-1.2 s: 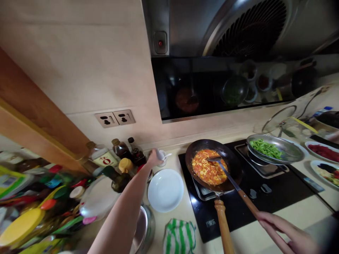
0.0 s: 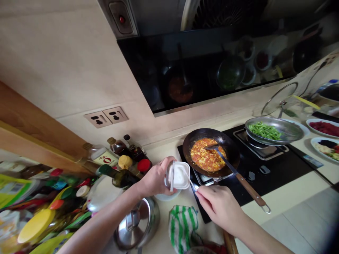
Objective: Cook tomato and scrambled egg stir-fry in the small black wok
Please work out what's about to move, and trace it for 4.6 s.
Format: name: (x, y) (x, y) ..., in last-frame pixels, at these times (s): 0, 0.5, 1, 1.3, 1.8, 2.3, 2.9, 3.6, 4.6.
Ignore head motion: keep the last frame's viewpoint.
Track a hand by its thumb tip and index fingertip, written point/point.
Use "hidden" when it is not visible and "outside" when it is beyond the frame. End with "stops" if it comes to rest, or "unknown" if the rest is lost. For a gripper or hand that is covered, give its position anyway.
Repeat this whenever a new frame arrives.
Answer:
wooden-handled metal spatula: (237, 174) (237, 174) (237, 174) (237, 174) (237, 174) (237, 174) (237, 174) (237, 174) (255, 188)
small clear salt container: (179, 176) (180, 177) (180, 177) (181, 175) (176, 169) (176, 173) (172, 176) (174, 166) (152, 149)
small white seasoning spoon: (191, 183) (192, 181) (192, 178) (194, 176) (212, 156) (229, 157) (214, 153) (181, 169) hidden
left hand: (174, 190)/(176, 163) (176, 190)/(177, 165) (175, 190)/(177, 164) (176, 188)/(176, 163) (172, 180)/(173, 158) (172, 185)/(173, 162) (168, 187)/(169, 164) (174, 174)/(170, 155) (167, 151)/(165, 144)
right hand: (200, 191)/(203, 202) (195, 182)/(201, 194) (197, 179)/(203, 191) (206, 175)/(208, 186) (221, 154)/(227, 163) (239, 161)/(245, 170) (219, 159)/(221, 165) (185, 170)/(188, 168) (286, 214)/(264, 209)

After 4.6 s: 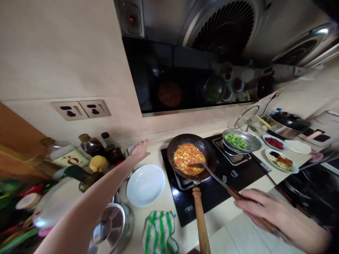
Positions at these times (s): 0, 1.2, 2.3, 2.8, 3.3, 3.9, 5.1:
wooden-handled metal spatula: (227, 187) (226, 175) (221, 145) (202, 157) (235, 186) (208, 148) (186, 168)
small black wok: (191, 157) (198, 161) hidden hidden (195, 158) (186, 154) (186, 154)
left hand: (150, 154)/(149, 146) (224, 247)/(206, 230) unknown
right hand: (247, 207)/(232, 204) (249, 186)/(239, 187) (227, 144)/(225, 147) (219, 170)/(212, 169) (268, 211)/(263, 217) (222, 148)/(219, 149) (283, 157)/(277, 156)

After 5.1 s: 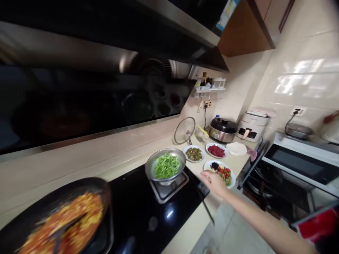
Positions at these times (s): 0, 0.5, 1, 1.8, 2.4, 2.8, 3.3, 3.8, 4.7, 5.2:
yellow-zip plastic bag of chopped scallions: (202, 135) (208, 134) (217, 132) outside outside outside outside outside outside outside

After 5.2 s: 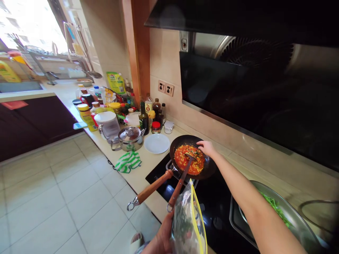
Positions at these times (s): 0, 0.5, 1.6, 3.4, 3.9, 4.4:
yellow-zip plastic bag of chopped scallions: (189, 222) (193, 225) (224, 238) (169, 240) outside hidden
left hand: (178, 203)/(188, 202) (179, 199)/(191, 207) (199, 201)/(221, 217) (156, 214)/(165, 230) outside unknown
right hand: (199, 146)/(197, 144) (204, 164)/(202, 163) (208, 224)/(200, 218) (194, 142)/(196, 143) unknown

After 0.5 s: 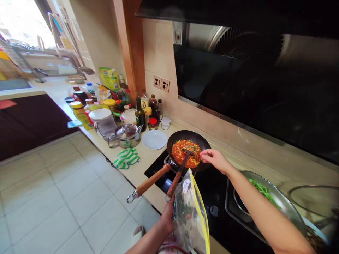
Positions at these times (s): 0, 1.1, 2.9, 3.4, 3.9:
yellow-zip plastic bag of chopped scallions: (191, 214) (219, 222) (168, 228) outside hidden
left hand: (177, 191)/(189, 197) (196, 191)/(216, 204) (155, 206)/(164, 219) outside unknown
right hand: (200, 156)/(198, 156) (205, 212)/(197, 207) (190, 136)/(192, 137) unknown

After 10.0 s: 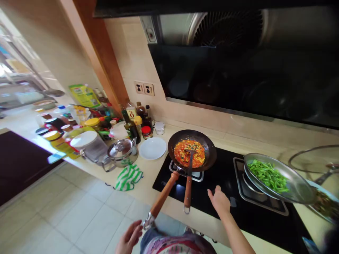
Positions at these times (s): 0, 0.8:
left hand: (142, 224)/(144, 222) (156, 206)/(162, 207)
right hand: (211, 189)/(214, 190) (197, 195)/(194, 196)

